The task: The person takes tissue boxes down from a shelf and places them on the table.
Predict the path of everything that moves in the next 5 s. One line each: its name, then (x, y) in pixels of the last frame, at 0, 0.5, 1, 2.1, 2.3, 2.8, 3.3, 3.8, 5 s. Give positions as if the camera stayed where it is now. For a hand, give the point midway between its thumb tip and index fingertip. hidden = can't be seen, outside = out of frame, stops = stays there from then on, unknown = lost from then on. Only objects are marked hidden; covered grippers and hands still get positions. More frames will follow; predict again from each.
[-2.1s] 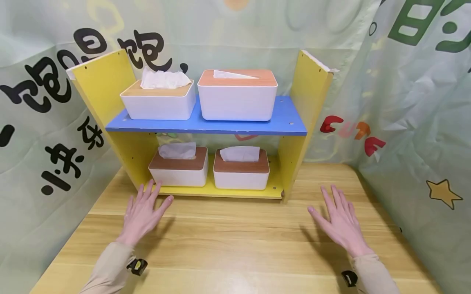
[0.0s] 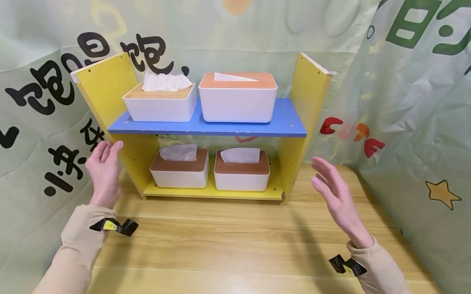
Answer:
left hand: (113, 140) (112, 127) (110, 122) stops
right hand: (318, 169) (309, 158) (300, 147) (285, 119) (282, 110) (280, 96) (271, 88) (264, 84) (267, 79)

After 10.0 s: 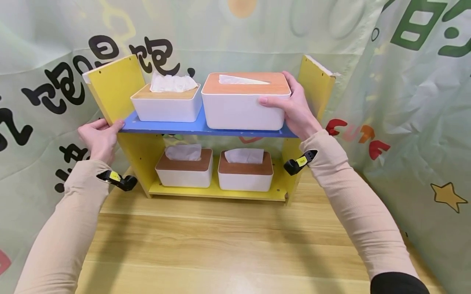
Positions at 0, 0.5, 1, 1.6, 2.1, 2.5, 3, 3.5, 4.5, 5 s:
large white tissue box with orange wooden lid: (246, 100) (249, 103) (251, 109) (260, 120) (271, 137) (279, 151) (294, 168) (301, 181) (323, 204) (340, 209)
right hand: (270, 85) (275, 85) (282, 89) (291, 103) (302, 122) (310, 138) (323, 157) (330, 174) (352, 201) (368, 206)

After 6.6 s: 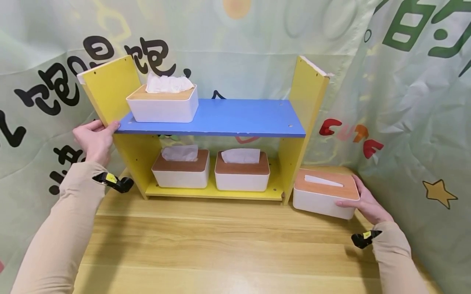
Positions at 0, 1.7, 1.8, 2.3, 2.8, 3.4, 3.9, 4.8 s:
large white tissue box with orange wooden lid: (326, 193) (324, 188) (323, 188) (323, 185) stops
right hand: (350, 186) (347, 180) (346, 179) (343, 177) (342, 175) (342, 174) (343, 174) (350, 175)

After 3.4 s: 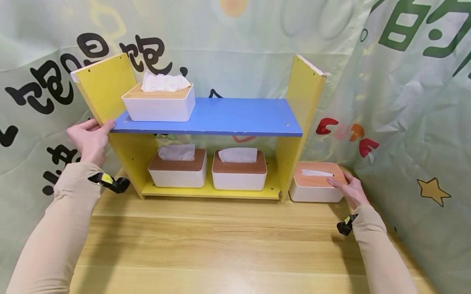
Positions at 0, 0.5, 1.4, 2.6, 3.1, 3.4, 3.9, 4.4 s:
right hand: (339, 173) (339, 173) (346, 174) (350, 162) (342, 151) (336, 147) (322, 143) (303, 143)

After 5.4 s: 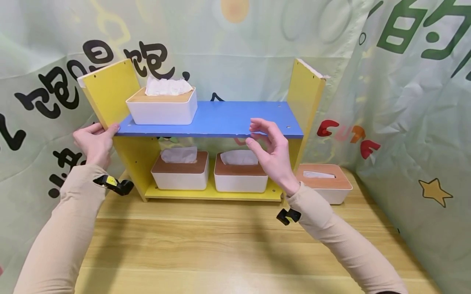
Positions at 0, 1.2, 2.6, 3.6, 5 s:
white tissue box with light wooden lid and fluffy tissue: (162, 105) (162, 105) (162, 106) (162, 106) (170, 109)
right hand: (253, 130) (212, 102) (186, 98) (189, 94) (190, 102)

